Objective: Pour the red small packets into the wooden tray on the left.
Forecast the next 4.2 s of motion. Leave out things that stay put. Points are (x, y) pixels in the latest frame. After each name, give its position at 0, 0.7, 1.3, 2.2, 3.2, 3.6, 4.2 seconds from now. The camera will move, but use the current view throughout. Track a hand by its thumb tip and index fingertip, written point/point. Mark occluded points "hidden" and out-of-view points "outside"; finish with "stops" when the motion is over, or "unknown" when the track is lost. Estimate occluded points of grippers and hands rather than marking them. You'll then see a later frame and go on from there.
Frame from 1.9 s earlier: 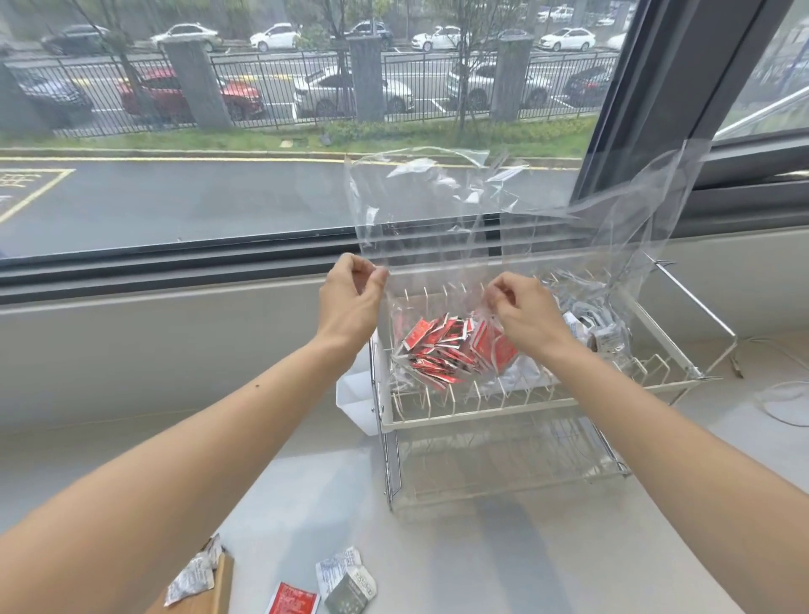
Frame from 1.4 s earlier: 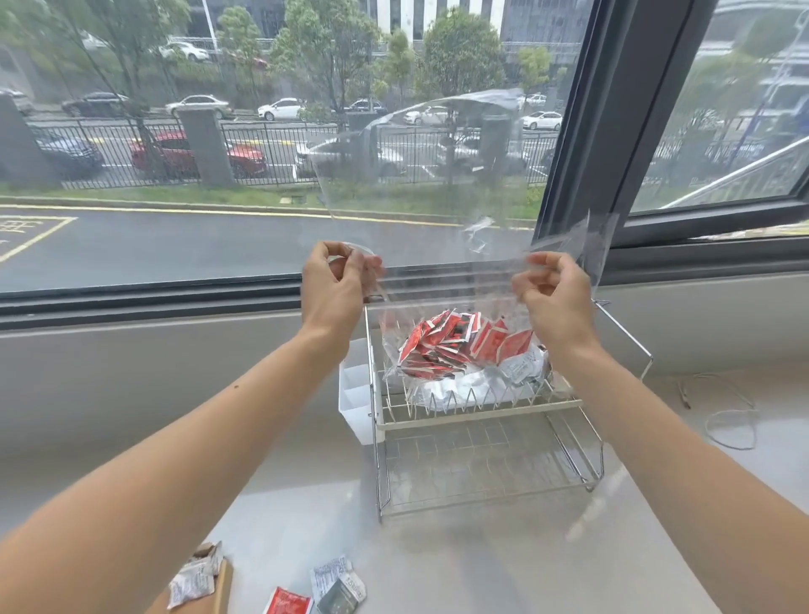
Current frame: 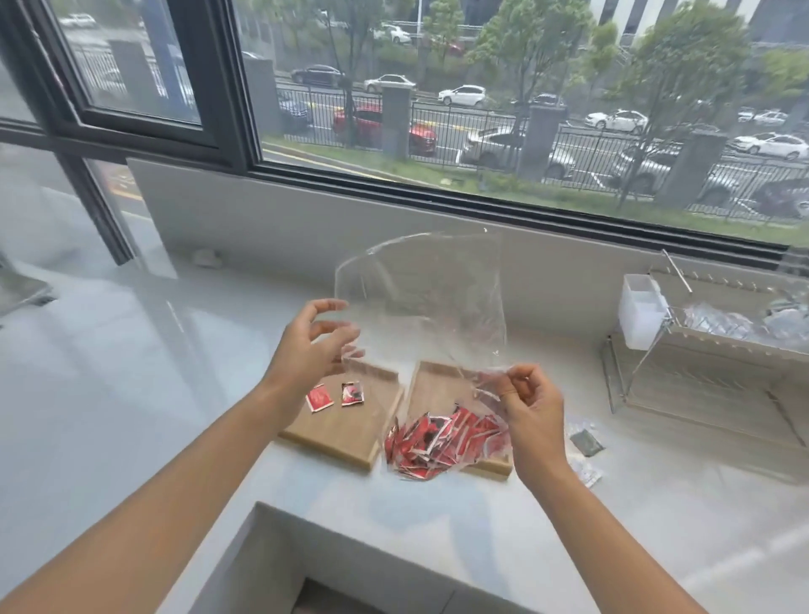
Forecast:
clear plastic bag for red packets: (432, 348) (411, 364) (420, 368) (409, 368) (358, 374) (362, 377) (374, 372)
bunch of red packets: (445, 442) (443, 436) (444, 409) (434, 406) (399, 400) (407, 406) (417, 389)
left hand: (356, 327)/(349, 310) (363, 318)/(378, 295) (403, 286)/(424, 284) (437, 288)/(438, 281) (297, 309)/(301, 300) (288, 308)/(307, 305) (305, 318)/(302, 309)
right hand: (494, 375)/(499, 378) (477, 373)/(479, 371) (467, 411)/(477, 408) (432, 400)/(419, 411) (437, 404)/(432, 401) (444, 402)/(444, 402) (468, 377)/(465, 382)

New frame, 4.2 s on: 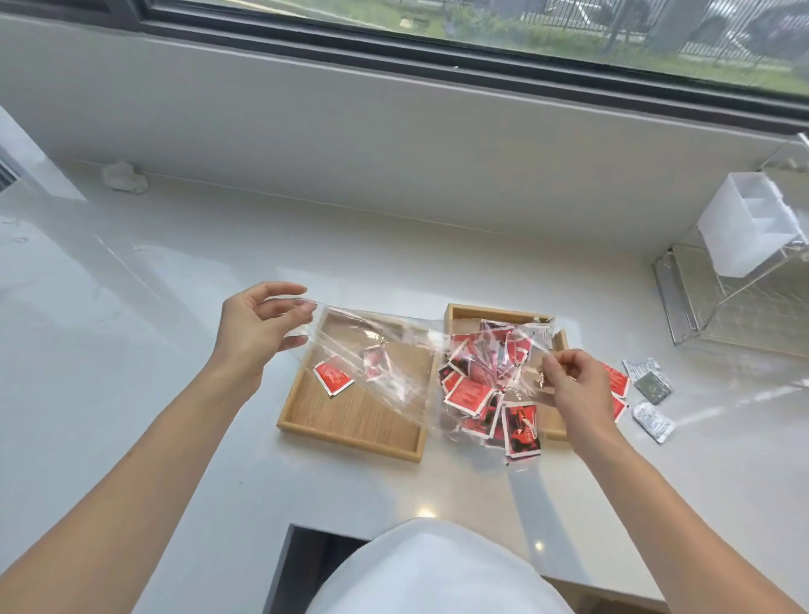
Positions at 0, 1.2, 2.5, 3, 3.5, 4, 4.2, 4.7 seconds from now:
clear plastic bag for red packets: (427, 370) (423, 345) (422, 349) (426, 344) (437, 343) (463, 331) (467, 326) (430, 318)
bunch of red packets: (489, 386) (458, 353) (425, 364) (413, 363) (388, 362) (384, 367) (382, 369) (372, 369)
left hand: (312, 305)/(304, 289) (300, 310)/(299, 300) (298, 324)/(295, 311) (303, 317)/(301, 305) (320, 310)/(319, 298) (342, 295)/(341, 280) (337, 287)/(336, 274) (296, 325)/(291, 311)
right hand: (549, 356)/(546, 362) (537, 319)/(532, 325) (538, 301)/(534, 306) (547, 288)/(541, 292) (566, 283)/(560, 290) (615, 275)/(608, 284) (617, 273)/(611, 281) (546, 266)/(541, 271)

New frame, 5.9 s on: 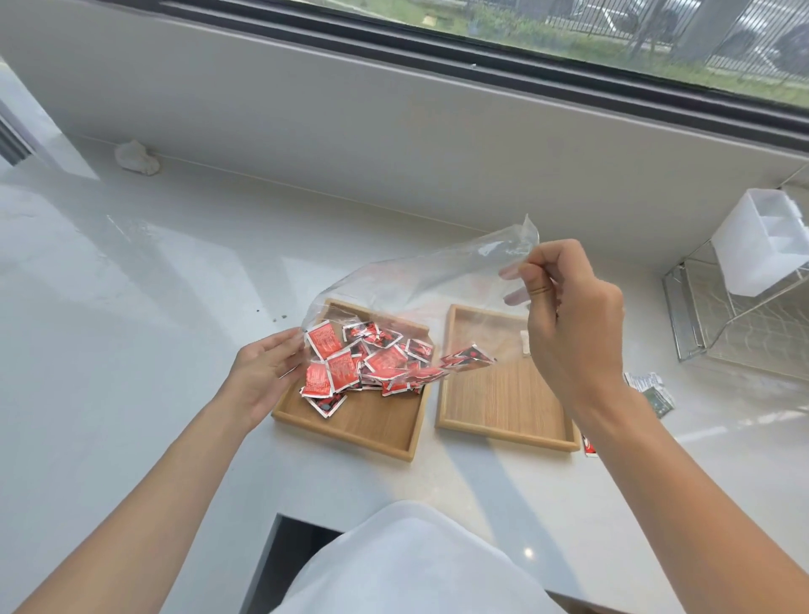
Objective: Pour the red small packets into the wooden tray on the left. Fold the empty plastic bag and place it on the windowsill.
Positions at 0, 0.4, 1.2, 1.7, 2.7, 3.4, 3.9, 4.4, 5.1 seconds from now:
clear plastic bag for red packets: (423, 314) (418, 316) (419, 319) (440, 323) (490, 299) (478, 256) (485, 227) (477, 244) (465, 272)
bunch of red packets: (367, 363) (365, 363) (361, 382) stops
left hand: (303, 342)/(309, 331) (293, 342)/(293, 332) (289, 334)/(283, 319) (307, 312)/(300, 282) (541, 220)/(523, 259) (505, 174)/(492, 173) (464, 206)/(451, 198) (473, 208)/(468, 189) (480, 272)/(479, 243)
right hand: (531, 266)/(526, 271) (532, 260)/(526, 265) (557, 250)/(553, 258) (589, 271)/(578, 253) (582, 256)/(560, 210) (575, 274)/(572, 285) (581, 283)/(577, 282) (551, 281)/(546, 280) (488, 269)/(492, 244)

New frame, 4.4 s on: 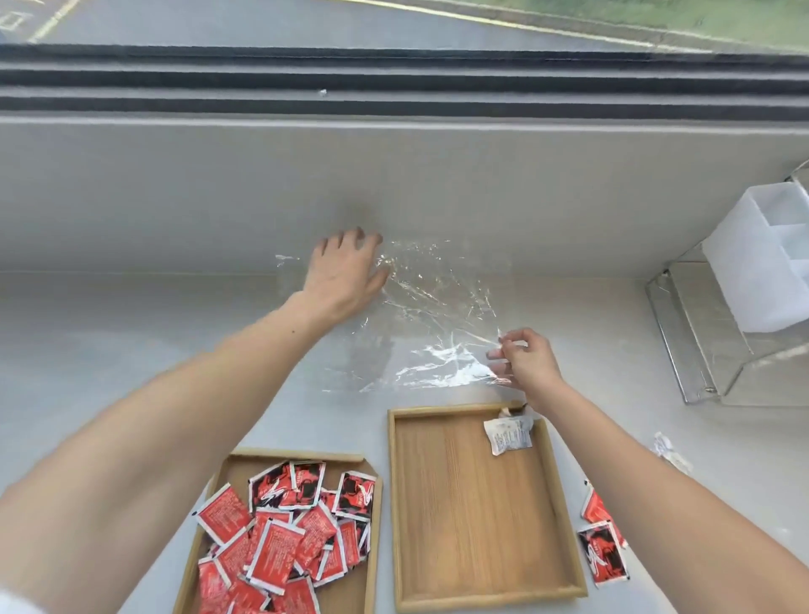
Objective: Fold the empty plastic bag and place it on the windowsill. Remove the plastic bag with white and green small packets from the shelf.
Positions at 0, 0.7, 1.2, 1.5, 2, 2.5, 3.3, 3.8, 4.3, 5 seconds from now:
clear plastic bag for red packets: (404, 317) (403, 342) (399, 341) (399, 340) (391, 370) stops
left hand: (386, 276)/(376, 247) (419, 343)/(412, 301) (414, 345)/(408, 304) (404, 336)/(397, 309) (459, 454)/(450, 402) (739, 604)/(700, 497) outside outside outside outside
right hand: (510, 344)/(503, 342) (430, 334)/(429, 297) (445, 318)/(452, 287) (457, 328)/(465, 294) (524, 463)/(536, 407) (781, 589)/(803, 508) outside outside outside outside

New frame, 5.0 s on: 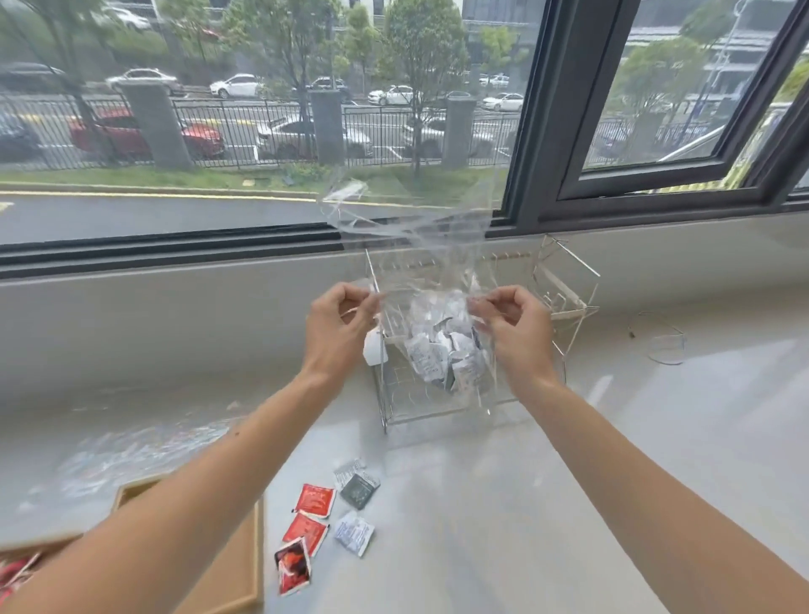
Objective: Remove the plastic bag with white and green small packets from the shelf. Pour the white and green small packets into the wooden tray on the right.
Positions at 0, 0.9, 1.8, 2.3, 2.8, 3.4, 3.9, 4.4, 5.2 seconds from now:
clear plastic bag for white and green packets: (427, 285) (69, 538) (124, 496) outside (50, 511) (56, 507) (46, 514) (95, 513) (169, 512)
bunch of white and green packets: (444, 344) outside (163, 559) outside (56, 593) (76, 589) (67, 595) (165, 565) (238, 528)
left hand: (377, 300)/(370, 308) outside outside outside/(5, 419) outside outside outside outside (16, 467)/(36, 462)
right hand: (468, 306)/(479, 307) (170, 539)/(165, 547) (224, 465)/(220, 466) (218, 494)/(210, 490) (152, 577)/(140, 579) (164, 548)/(151, 545) (155, 560)/(139, 553) (246, 532)/(238, 524) (296, 473)/(289, 474)

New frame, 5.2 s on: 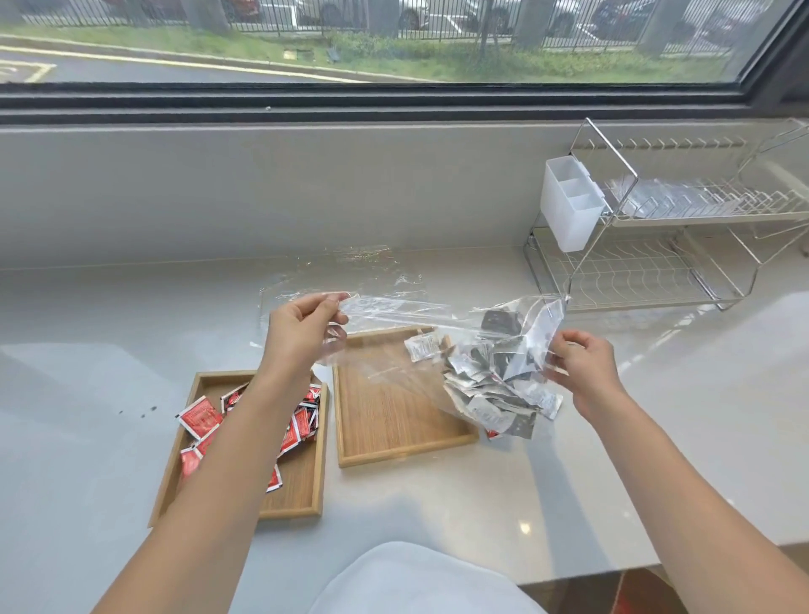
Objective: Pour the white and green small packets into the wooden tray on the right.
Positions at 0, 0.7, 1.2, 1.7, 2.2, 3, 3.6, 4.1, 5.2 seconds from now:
clear plastic bag for white and green packets: (449, 354) (439, 339) (434, 329) (438, 332) (442, 333) (476, 332) (487, 348) (484, 335) (444, 314)
bunch of white and green packets: (502, 376) (478, 363) (458, 358) (446, 364) (416, 366) (411, 375) (411, 385) (407, 387) (390, 389)
left hand: (337, 298)/(348, 296) (310, 316)/(317, 310) (305, 318)/(309, 312) (319, 316)/(321, 313) (326, 318)/(329, 314) (346, 311)/(350, 306) (354, 335)/(357, 328) (342, 348)/(344, 332) (322, 375)/(317, 370)
right hand: (548, 337)/(550, 336) (547, 300)/(543, 304) (541, 287)/(537, 295) (547, 286)/(541, 294) (561, 283)/(552, 292) (621, 285)/(614, 295) (627, 289)/(621, 299) (627, 269)/(623, 278) (529, 241)/(524, 243)

